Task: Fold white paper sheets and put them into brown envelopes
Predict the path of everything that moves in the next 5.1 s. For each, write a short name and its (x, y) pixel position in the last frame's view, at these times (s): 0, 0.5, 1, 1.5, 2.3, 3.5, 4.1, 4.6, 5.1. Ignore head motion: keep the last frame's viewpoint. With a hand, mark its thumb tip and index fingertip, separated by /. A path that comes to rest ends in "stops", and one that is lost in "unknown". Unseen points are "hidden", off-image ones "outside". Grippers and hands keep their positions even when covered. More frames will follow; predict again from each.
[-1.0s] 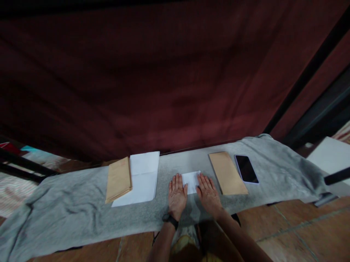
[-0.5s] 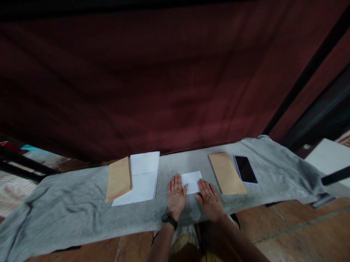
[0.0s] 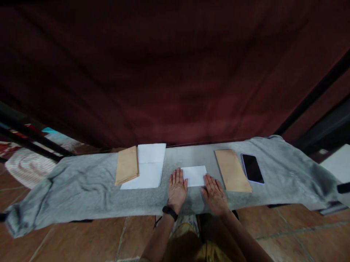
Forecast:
folded white paper: (194, 176) (194, 178) (194, 177) (194, 176) (193, 175) (194, 177) (185, 167) (191, 181) (192, 182)
left hand: (185, 181)/(183, 170) (199, 199)/(198, 185) (198, 198)/(197, 184) (187, 194)/(184, 181) (192, 180)/(193, 169) (184, 188)/(191, 182) (187, 179)/(186, 183) (196, 192)/(198, 190) (197, 190)/(196, 177)
right hand: (203, 190)/(205, 177) (201, 191)/(198, 179) (198, 194)/(199, 180) (203, 193)/(206, 180) (196, 180)/(194, 170) (204, 179)/(204, 171) (206, 179)/(203, 177) (205, 180)/(202, 179) (200, 183)/(197, 174)

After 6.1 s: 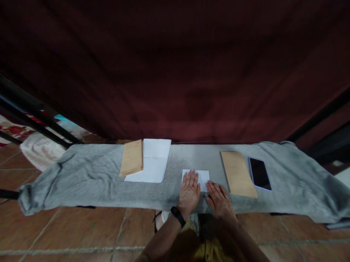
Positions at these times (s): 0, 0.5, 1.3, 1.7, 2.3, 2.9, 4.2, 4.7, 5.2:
left hand: (199, 187)/(199, 175) (211, 185)/(211, 175) (206, 206)/(208, 188) (203, 210)/(205, 193) (198, 199)/(199, 184) (198, 188)/(198, 175) (187, 184)/(189, 171) (190, 182)/(188, 171) (194, 182)/(187, 170)
right hand: (209, 199)/(206, 187) (210, 201)/(206, 191) (212, 201)/(208, 190) (210, 199)/(206, 188) (204, 185)/(204, 174) (207, 185)/(207, 174) (192, 185)/(193, 173) (196, 186)/(197, 176) (204, 186)/(206, 175)

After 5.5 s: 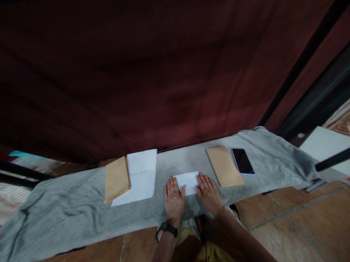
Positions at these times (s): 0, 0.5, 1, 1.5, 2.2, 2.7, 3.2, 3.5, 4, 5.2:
left hand: (182, 188)/(174, 178) (179, 190)/(172, 179) (202, 193)/(201, 181) (202, 183)/(200, 172) (201, 200)/(200, 186) (189, 205)/(188, 190) (182, 206)/(180, 191) (175, 204)/(179, 192) (176, 196)/(180, 192) (186, 190)/(188, 177)
right hand: (198, 189)/(198, 177) (201, 192)/(198, 180) (205, 199)/(198, 189) (204, 198)/(199, 190) (204, 200)/(198, 188) (192, 193)/(188, 182) (195, 193)/(194, 180) (197, 192)/(196, 179) (200, 193)/(196, 184) (187, 188)/(182, 178)

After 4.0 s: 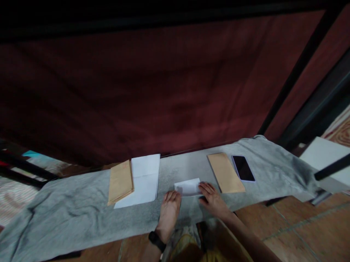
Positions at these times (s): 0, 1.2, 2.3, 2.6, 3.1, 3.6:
left hand: (178, 200)/(182, 196) (188, 195)/(190, 182) (194, 194)/(194, 183) (199, 191)/(198, 180) (201, 198)/(202, 187) (189, 203)/(185, 189)
right hand: (202, 197)/(198, 189) (189, 192)/(184, 183) (204, 204)/(199, 191) (207, 206)/(200, 195) (208, 204)/(201, 196) (206, 202)/(201, 194)

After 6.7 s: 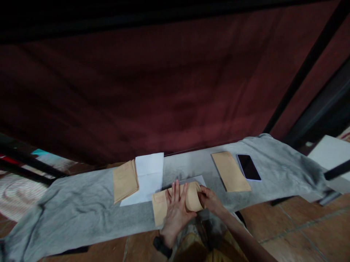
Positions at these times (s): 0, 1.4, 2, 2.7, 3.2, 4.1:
folded white paper: (191, 184) (191, 184) (193, 189) (199, 180) (200, 182) (195, 177)
brown envelope: (176, 202) (184, 209) (158, 228) (162, 216) (163, 198) (164, 200)
left hand: (192, 212)/(186, 186) (189, 221)/(189, 195) (162, 238)/(160, 209) (167, 227)/(163, 199) (167, 209)/(166, 184) (170, 214)/(166, 186)

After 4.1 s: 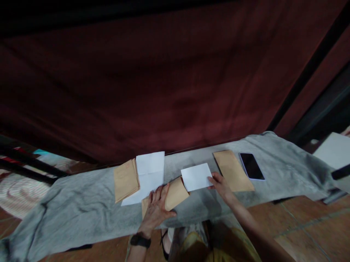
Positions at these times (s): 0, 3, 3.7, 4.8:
brown envelope: (165, 199) (184, 193) (186, 184) (189, 178)
left hand: (172, 213)/(168, 186) (189, 210)/(187, 181) (178, 199)/(172, 188) (186, 198)/(183, 184)
right hand: (209, 177)/(209, 180) (203, 190)/(202, 190) (203, 186)/(203, 186) unknown

